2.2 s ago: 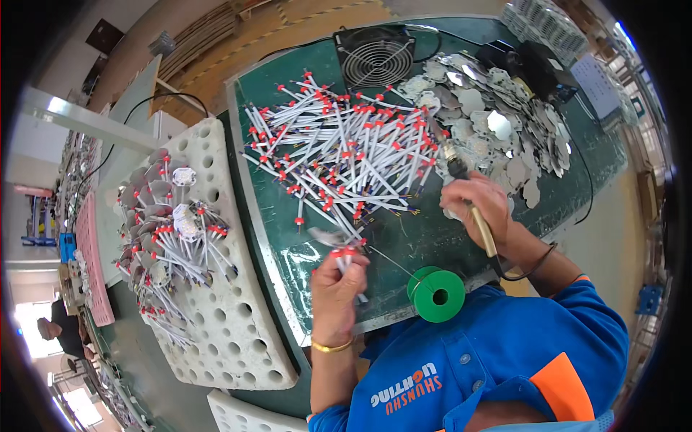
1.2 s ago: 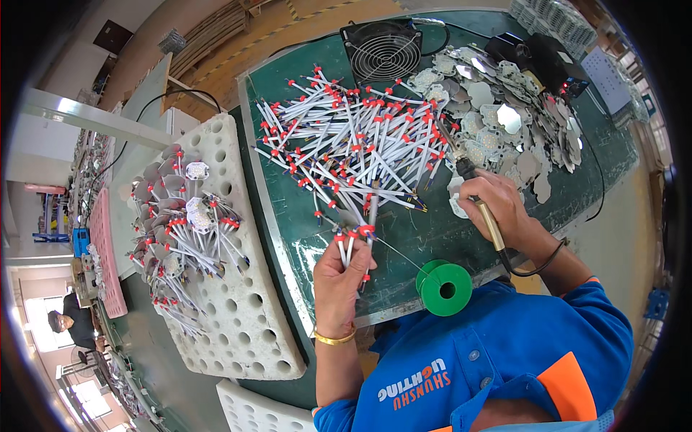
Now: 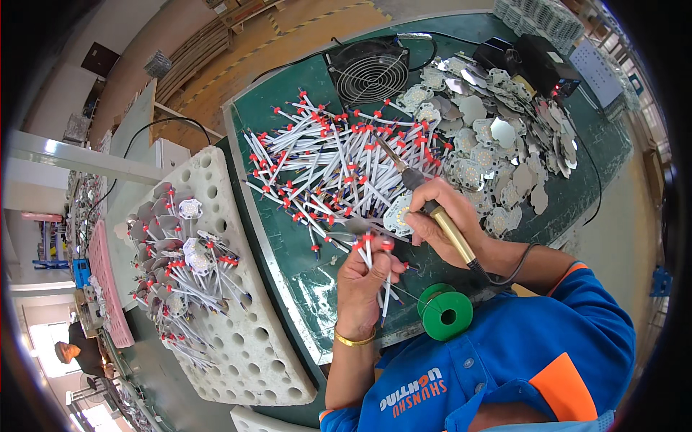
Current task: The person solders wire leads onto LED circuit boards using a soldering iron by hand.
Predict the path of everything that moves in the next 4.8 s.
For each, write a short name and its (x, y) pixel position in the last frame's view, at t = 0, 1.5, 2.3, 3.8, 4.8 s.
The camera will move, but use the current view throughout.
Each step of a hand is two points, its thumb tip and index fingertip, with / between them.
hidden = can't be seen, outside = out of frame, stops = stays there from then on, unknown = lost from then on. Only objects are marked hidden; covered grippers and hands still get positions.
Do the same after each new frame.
soldering iron: (432, 208) (429, 236) (425, 232) (471, 304) (429, 239)
bunch of wired LED boards: (365, 241) (364, 257) (354, 258) (340, 283) (364, 265)
LED circuit board: (401, 215) (398, 245) (386, 242) (372, 255) (397, 253)
left hand: (385, 253)/(388, 240) (394, 263)/(392, 257) (384, 261)/(385, 264) (372, 276)/(371, 280) (394, 269)/(395, 265)
right hand: (410, 219)/(415, 207) (410, 247)/(414, 238) (405, 254)/(408, 234) (459, 301)/(450, 306) (410, 252)/(409, 237)

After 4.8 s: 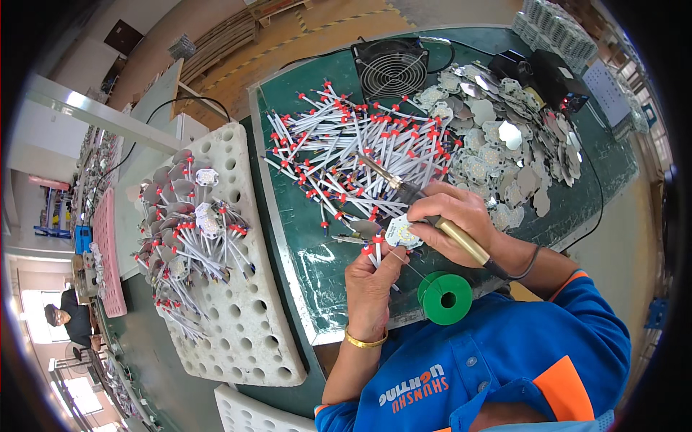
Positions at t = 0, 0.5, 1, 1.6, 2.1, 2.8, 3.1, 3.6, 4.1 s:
soldering iron: (435, 219) (447, 233) (449, 238) (493, 273) (484, 273) (464, 244) (455, 242) (451, 235) (485, 203)
bunch of wired LED boards: (370, 244) (372, 242) (369, 246) (364, 260) (363, 257) (368, 245) (379, 242) (397, 235) (347, 242)
LED circuit board: (403, 232) (412, 233) (413, 237) (408, 251) (407, 248) (413, 244) (424, 248) (426, 255) hidden
left hand: (398, 250)/(400, 246) (392, 247)/(398, 237) (396, 247)/(399, 236) (390, 262)/(391, 250) (388, 262)/(389, 248) (391, 249)/(396, 242) (401, 250)/(408, 240) (403, 244)/(419, 241) (363, 252)/(374, 248)
right hand: (415, 232)/(416, 214) (428, 236)/(436, 230) (427, 243)/(438, 235) (483, 280)/(473, 276) (471, 271)/(459, 281) (454, 252)/(448, 248) (435, 249)/(439, 239) (433, 251)/(441, 233) (469, 206)/(473, 191)

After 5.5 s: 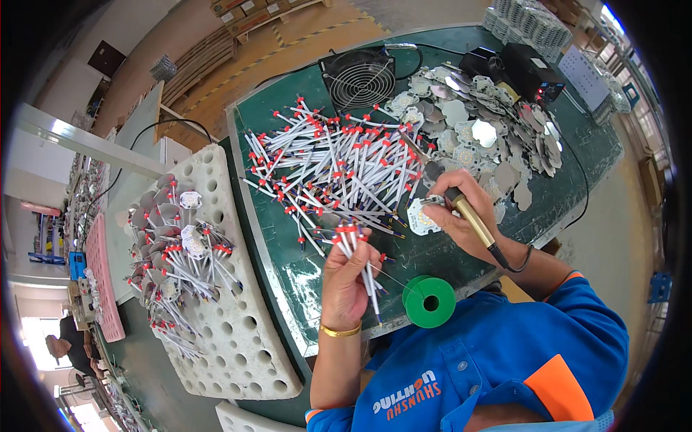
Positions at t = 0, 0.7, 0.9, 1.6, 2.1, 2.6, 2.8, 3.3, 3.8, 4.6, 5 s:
soldering iron: (454, 198) (429, 198) (428, 197) (428, 206) (424, 220) (429, 213) (428, 218) (424, 219) (462, 247) (464, 280) (464, 276)
bunch of wired LED boards: (345, 234) (369, 229) (367, 229) (368, 229) (359, 229) (361, 232) (361, 234) (359, 236) (329, 256) (331, 269) (332, 268)
LED circuit board: (424, 216) (395, 204) (396, 203) (395, 206) (390, 217) (393, 218) (392, 222) (390, 224) (358, 235) (364, 247) (365, 246)
left hand: (361, 244)/(363, 229) (388, 239)/(393, 229) (386, 235)/(391, 228) (388, 238)/(390, 229) (385, 237)/(383, 230) (390, 240)/(390, 231) (393, 241)/(393, 233) (390, 244)/(392, 240) (360, 256)/(361, 255) (364, 269)/(367, 265) (365, 270)/(368, 265)
right hand: (430, 207)/(440, 191) (402, 210)/(415, 189) (402, 208)/(415, 188) (401, 213)/(411, 197) (401, 222)/(411, 211) (402, 222)/(413, 205) (400, 227)/(411, 211) (402, 231)/(411, 216) (462, 274)/(448, 241) (458, 277)/(447, 286) (457, 276)/(444, 280)

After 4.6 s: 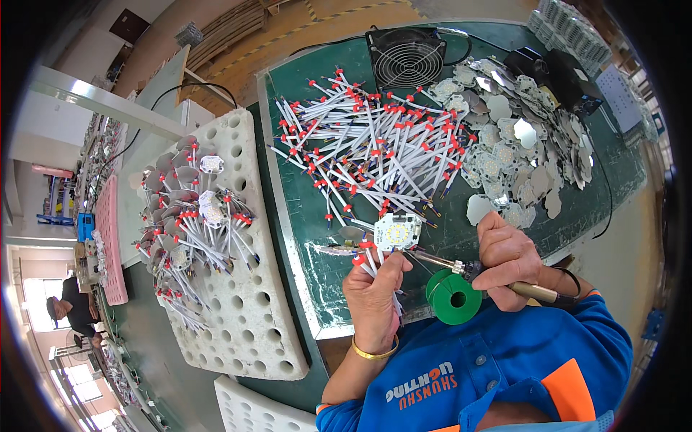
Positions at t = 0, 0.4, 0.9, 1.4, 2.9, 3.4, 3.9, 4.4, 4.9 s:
soldering iron: (495, 280) (496, 276) (492, 284) (500, 269) (470, 244) (505, 262) (503, 270) (500, 278) (501, 268)
bunch of wired LED boards: (360, 252) (361, 251) (361, 252) (370, 247) (381, 241) (377, 242) (379, 249) stops
LED circuit board: (397, 232) (399, 232) (398, 233) (406, 232) (426, 239) (423, 242) (426, 248) stops
left hand: (395, 256)/(398, 252) (395, 257)/(399, 252) (396, 256)/(399, 253) (401, 255)/(405, 254) (406, 248)/(409, 237) (404, 251)/(406, 241) (405, 261)/(407, 249) (405, 262)/(408, 252) (406, 254)/(410, 245)
right hand: (489, 276)/(479, 284) (488, 275)/(478, 278) (484, 276)/(475, 283) (488, 264)/(482, 264) (447, 252)/(458, 238) (493, 278)/(493, 260) (495, 272)/(489, 277) (490, 273)/(485, 284) (486, 270)/(482, 277)

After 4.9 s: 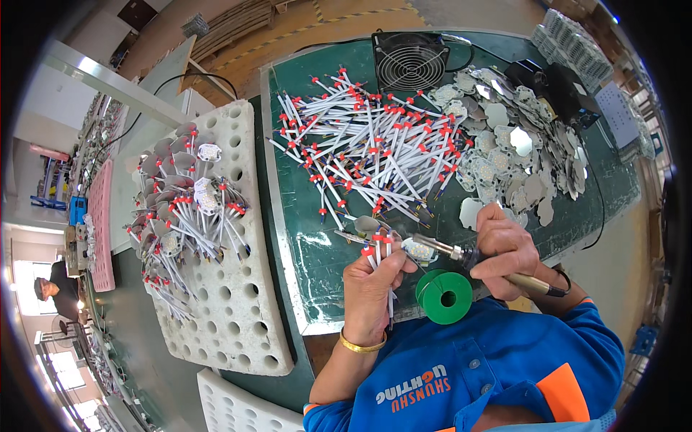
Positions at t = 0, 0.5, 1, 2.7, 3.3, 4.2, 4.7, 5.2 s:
soldering iron: (493, 268) (469, 237) (464, 229) (502, 213) (478, 182) (468, 213) (464, 208) (455, 216)
bunch of wired LED boards: (375, 243) (393, 227) (411, 227) (364, 220) (386, 212) (379, 211) (369, 223) (364, 232)
LED circuit board: (419, 251) (440, 247) (441, 253) hidden hidden hidden hidden hidden
LED circuit board: hidden hidden hidden (463, 210) (436, 191) (429, 214) (423, 216) (416, 225)
left hand: (398, 251)/(403, 243) (416, 244)/(421, 234) (422, 242)/(430, 245) (387, 226)/(393, 224) (409, 228)/(415, 219) (412, 228)/(413, 220) (414, 237)/(410, 230) (407, 243)/(403, 243)
right hand: (478, 270)/(474, 276) (446, 245)/(453, 235) (443, 237)/(451, 229) (472, 217)/(489, 200) (450, 193)/(465, 174) (445, 216)/(458, 204) (440, 216)/(453, 200) (430, 227)/(441, 206)

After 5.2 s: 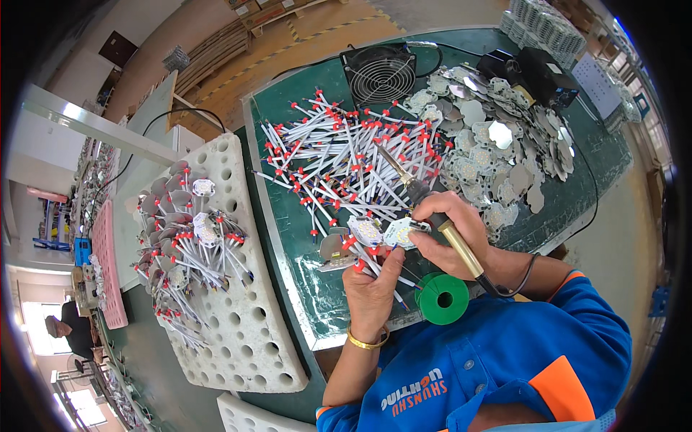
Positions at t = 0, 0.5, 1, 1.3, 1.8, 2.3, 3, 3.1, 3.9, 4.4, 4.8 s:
soldering iron: (438, 219) (475, 257) (485, 287) (484, 286) (486, 287) (478, 290) (430, 231) (434, 232) (448, 249) (488, 265) (495, 281)
bunch of wired LED boards: (356, 246) (344, 264) (346, 269) (345, 271) (344, 275) (346, 266) (355, 249) (355, 251) (361, 257) (361, 269) (359, 272)
LED circuit board: (403, 233) (391, 242) (395, 246) (394, 248) (396, 250) (392, 242) (407, 241) (410, 242) (413, 250) (418, 262) (419, 264)
left hand: (397, 252)/(394, 251) (386, 263)/(379, 262) (389, 269)/(382, 266) (388, 270)/(383, 266) (389, 272)/(383, 269) (387, 264)/(382, 262) (396, 256)/(395, 248) (392, 256)/(393, 246) (394, 260)/(399, 256) (397, 275)/(398, 269) (397, 278)/(399, 272)
right hand: (416, 233)/(422, 213) (470, 283)/(459, 248) (485, 299)/(470, 287) (489, 308)/(470, 285) (493, 308)/(472, 286) (472, 289)/(464, 288) (415, 241)/(415, 230) (419, 242)/(420, 233) (424, 255)/(434, 244) (482, 285)/(472, 265) (489, 285)/(479, 288)

